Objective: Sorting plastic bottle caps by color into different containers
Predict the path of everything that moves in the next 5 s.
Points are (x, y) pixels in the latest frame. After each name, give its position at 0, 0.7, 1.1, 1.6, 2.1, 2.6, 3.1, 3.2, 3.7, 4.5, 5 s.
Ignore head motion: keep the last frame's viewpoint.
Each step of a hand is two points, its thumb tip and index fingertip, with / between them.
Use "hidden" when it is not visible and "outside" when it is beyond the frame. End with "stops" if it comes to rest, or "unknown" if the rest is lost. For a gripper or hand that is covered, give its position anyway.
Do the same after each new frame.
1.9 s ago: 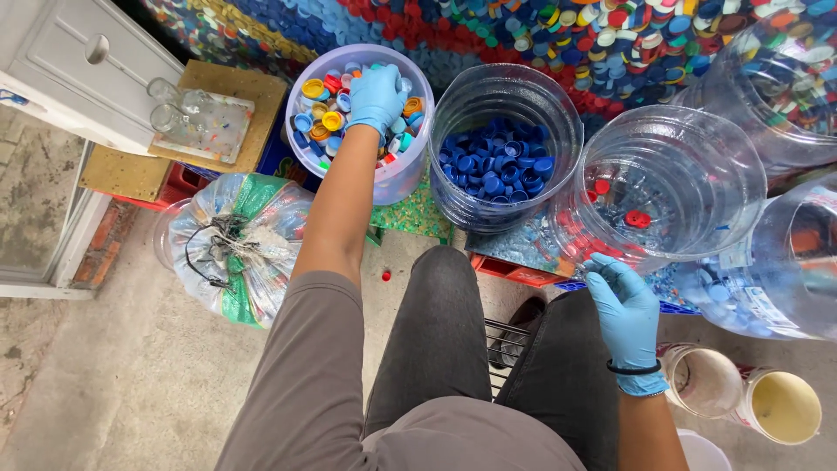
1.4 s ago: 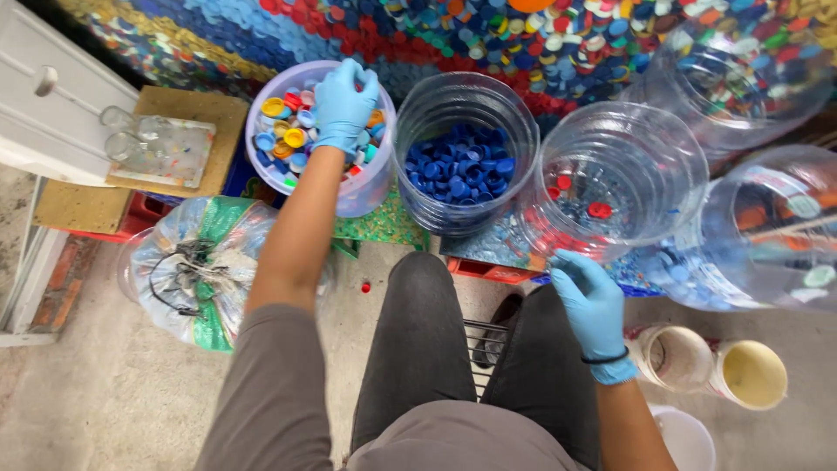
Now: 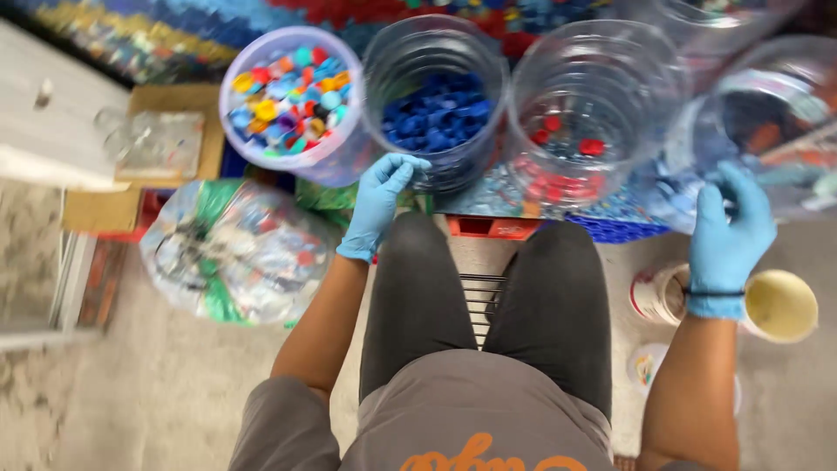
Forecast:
light blue bottle cap: hidden hidden (290, 81) (470, 201) (802, 133) hidden hidden hidden hidden hidden hidden
left hand: (410, 164)/(421, 164) (286, 99)/(287, 82) (290, 85)/(299, 92) (475, 205)/(479, 200) (390, 162)/(395, 146) (319, 106)/(317, 80) (329, 91)/(327, 52) (324, 88)/(328, 58) (332, 80)/(333, 68) (301, 100)/(316, 85) (324, 100)/(319, 100)
right hand: (710, 188)/(719, 166) (590, 230)/(592, 206) (571, 230)/(573, 208) (471, 217)/(469, 185) (787, 132)/(795, 124) (630, 206)/(630, 190) (591, 232)/(593, 212) (589, 233)/(591, 210) (581, 223)/(583, 203) (573, 226)/(575, 205) (567, 225)/(568, 204)

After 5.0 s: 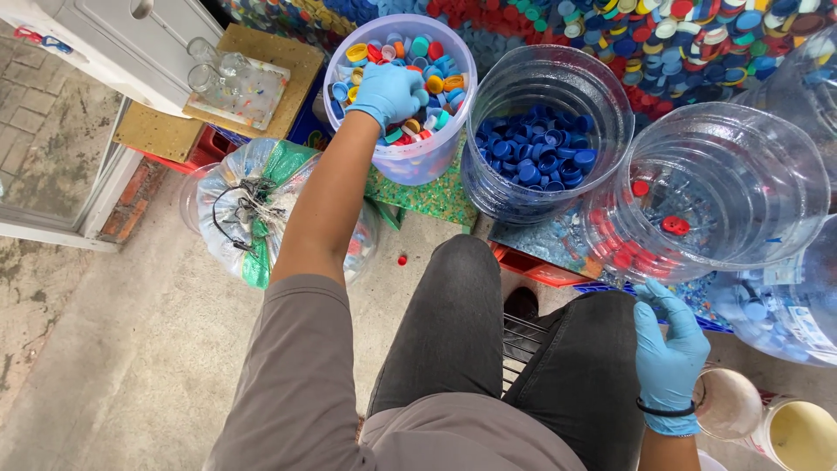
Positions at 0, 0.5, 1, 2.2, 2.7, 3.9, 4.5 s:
left hand: (419, 97)/(412, 95) (433, 108)/(443, 111) (431, 107)/(438, 105) (435, 147)/(415, 139) (425, 165)/(420, 150) (393, 102)/(393, 101) (589, 245)/(603, 224)
right hand: (645, 304)/(653, 283) (647, 303)/(654, 282) (649, 308)/(656, 286) (627, 295)/(633, 274) (626, 295)/(632, 274) (590, 273)/(599, 249) (625, 249)/(643, 223)

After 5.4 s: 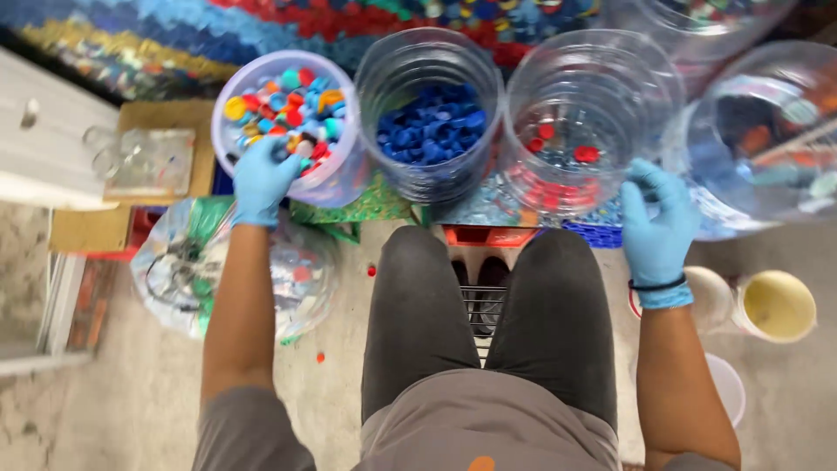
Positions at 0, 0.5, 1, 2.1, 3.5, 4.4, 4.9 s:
light blue bottle cap: hidden hidden hidden hidden hidden (303, 114) (482, 195)
left hand: (301, 156)/(292, 144) (337, 132)/(347, 126) (303, 113)/(287, 96) (451, 160)/(445, 145) (332, 118)/(329, 123) (298, 103)/(295, 115) (478, 183)/(483, 191)
right hand: (631, 184)/(637, 166) (529, 222)/(527, 201) (504, 219)/(505, 195) (444, 170)/(448, 143) (744, 199)/(752, 179) (571, 190)/(574, 166) (476, 204)/(479, 176)

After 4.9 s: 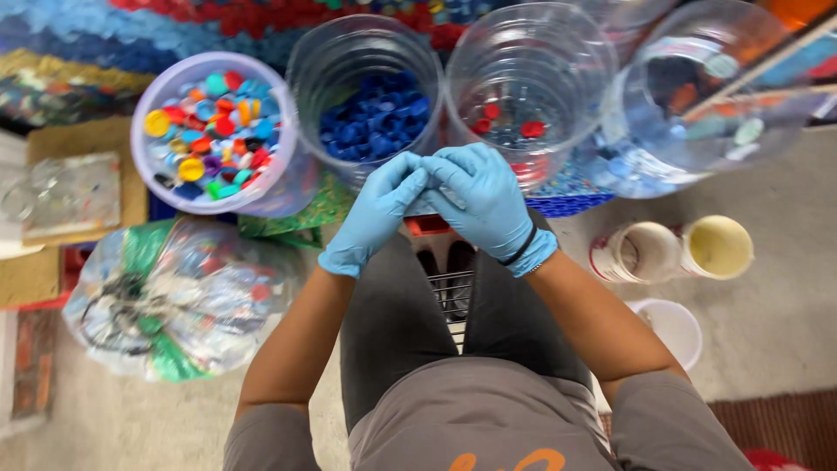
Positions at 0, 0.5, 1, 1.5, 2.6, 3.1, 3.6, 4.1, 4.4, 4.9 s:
left hand: (424, 169)/(431, 177) (287, 147)/(292, 136) (268, 128)/(277, 113) (248, 109)/(253, 110) (517, 134)/(519, 105) (560, 152)/(582, 137) (279, 162)/(281, 152) (262, 123)/(262, 113) (259, 104)/(251, 75) (232, 130)/(233, 106)
right hand: (425, 190)/(423, 162) (714, 110)/(733, 75) (632, 160)/(630, 143) (486, 176)/(481, 153) (508, 135)/(524, 102) (716, 112)/(746, 78) (523, 153)/(520, 133) (464, 202)/(462, 182) (491, 202)/(488, 183) (499, 202)/(497, 183)

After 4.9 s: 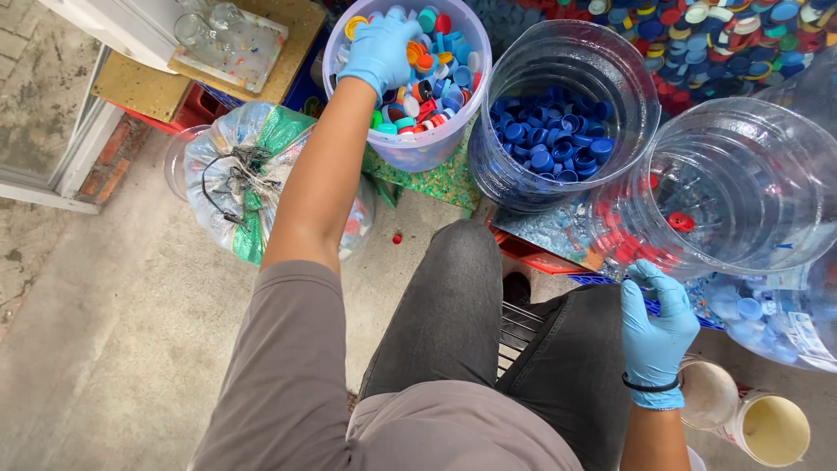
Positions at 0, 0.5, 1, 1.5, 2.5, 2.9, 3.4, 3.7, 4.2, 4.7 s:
light blue bottle cap: hidden hidden (491, 93) (836, 250) hidden hidden hidden hidden hidden hidden
left hand: (405, 69)/(420, 48) (443, 73)/(412, 49) (501, 91)/(492, 103) (648, 217)/(659, 207) (449, 104)/(437, 102) (437, 109)/(459, 101) (451, 108)/(453, 104) (453, 112)/(461, 109) (451, 76)/(449, 74) (594, 228)/(599, 196)
right hand: (631, 281)/(642, 263) (627, 279)/(641, 262) (573, 230)/(600, 197) (822, 249)/outside (728, 287)/(740, 267) (711, 288)/(724, 269) (690, 286)/(701, 266) (684, 287)/(696, 267) (674, 286)/(687, 265) (585, 228)/(611, 196)

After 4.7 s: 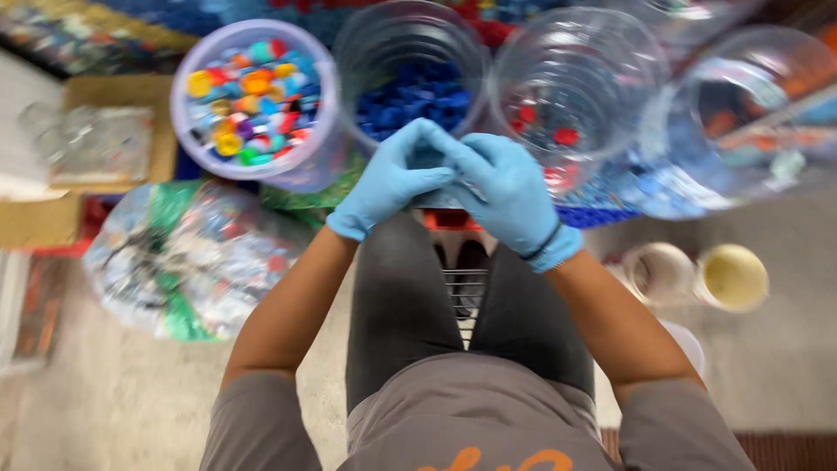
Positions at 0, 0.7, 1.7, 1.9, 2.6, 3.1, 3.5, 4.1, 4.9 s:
light blue bottle cap: hidden hidden hidden hidden (420, 189) (648, 144) hidden hidden hidden
left hand: (455, 175)/(447, 146) (299, 124)/(305, 112) (308, 125)/(300, 134) (290, 111)/(295, 116) (425, 190)/(426, 186) (269, 133)/(263, 130) (279, 140)/(268, 147) (279, 152)/(270, 132) (453, 238)/(443, 202)
right hand: (446, 178)/(446, 141) (761, 168)/(793, 147) (539, 216)/(541, 194) (523, 211)/(524, 188) (414, 200)/(413, 172) (639, 155)/(655, 125) (771, 155)/(816, 120) (623, 197)/(629, 176) (448, 234)/(449, 195)

